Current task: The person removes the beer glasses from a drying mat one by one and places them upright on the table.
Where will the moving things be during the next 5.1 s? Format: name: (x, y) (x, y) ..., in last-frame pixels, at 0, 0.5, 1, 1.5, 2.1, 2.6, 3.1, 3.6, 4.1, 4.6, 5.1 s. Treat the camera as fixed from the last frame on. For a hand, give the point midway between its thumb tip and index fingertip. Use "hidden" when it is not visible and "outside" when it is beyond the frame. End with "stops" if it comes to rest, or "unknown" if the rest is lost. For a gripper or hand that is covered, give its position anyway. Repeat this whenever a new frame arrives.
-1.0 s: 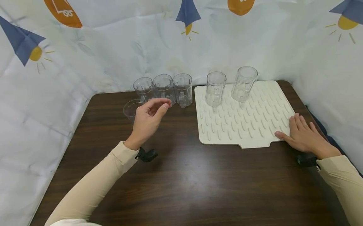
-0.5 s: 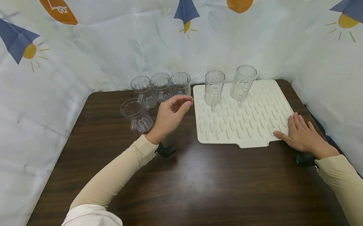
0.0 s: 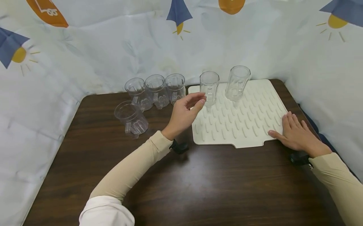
clear beer glass with handle: (238, 83) (238, 83) (238, 83) (238, 83) (238, 83) (238, 83) (239, 84) (240, 86) (238, 87) (242, 89) (243, 93)
left hand: (200, 97) (212, 96) (225, 97) (232, 97) (235, 94) (235, 93) (235, 95) (232, 98) (231, 100) (233, 102) (232, 106)

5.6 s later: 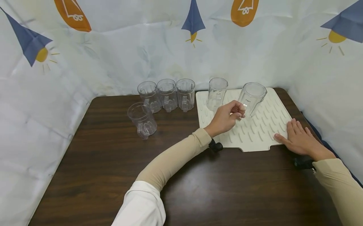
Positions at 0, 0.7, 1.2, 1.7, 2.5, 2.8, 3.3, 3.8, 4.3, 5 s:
clear beer glass with handle: (251, 100) (242, 100) (236, 102) (230, 104) (224, 106) (222, 108) (219, 111) (218, 115) (218, 119) (217, 120)
left hand: (239, 113) (230, 115) (224, 117) (216, 118) (206, 122) (205, 124) (204, 129) (206, 132) (209, 133) (212, 135)
right hand: (281, 128) (281, 128) (282, 125) (282, 115) (271, 108) (265, 109) (253, 110) (243, 111) (239, 113) (234, 115)

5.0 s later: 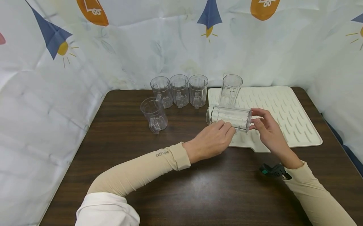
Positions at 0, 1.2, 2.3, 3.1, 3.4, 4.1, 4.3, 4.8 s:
clear beer glass with handle: (230, 118) (230, 118) (234, 113) (234, 113) (232, 113) (227, 112) (225, 111) (225, 110)
left hand: (224, 134) (226, 138) (219, 130) (207, 132) (205, 131) (209, 128) (207, 126) (206, 124)
right hand: (248, 114) (244, 119) (247, 114) (248, 115) (246, 115) (240, 117) stops

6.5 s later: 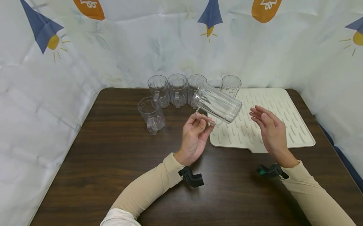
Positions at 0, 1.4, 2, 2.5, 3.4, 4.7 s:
clear beer glass with handle: (217, 104) (197, 101) (190, 105) (187, 109) (181, 113) (177, 113)
left hand: (198, 118) (182, 115) (180, 122) (178, 125) (174, 129) (171, 129)
right hand: (255, 110) (278, 119) (282, 125) (287, 128) (288, 133) (288, 134)

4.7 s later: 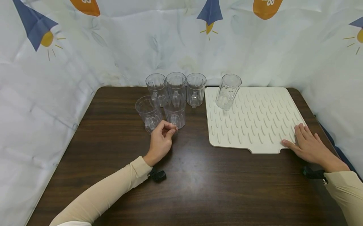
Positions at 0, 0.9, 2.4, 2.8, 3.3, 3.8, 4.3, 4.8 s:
left hand: (169, 129) (165, 129) (188, 108) (203, 106) (214, 105) (220, 104) (223, 102) (225, 100)

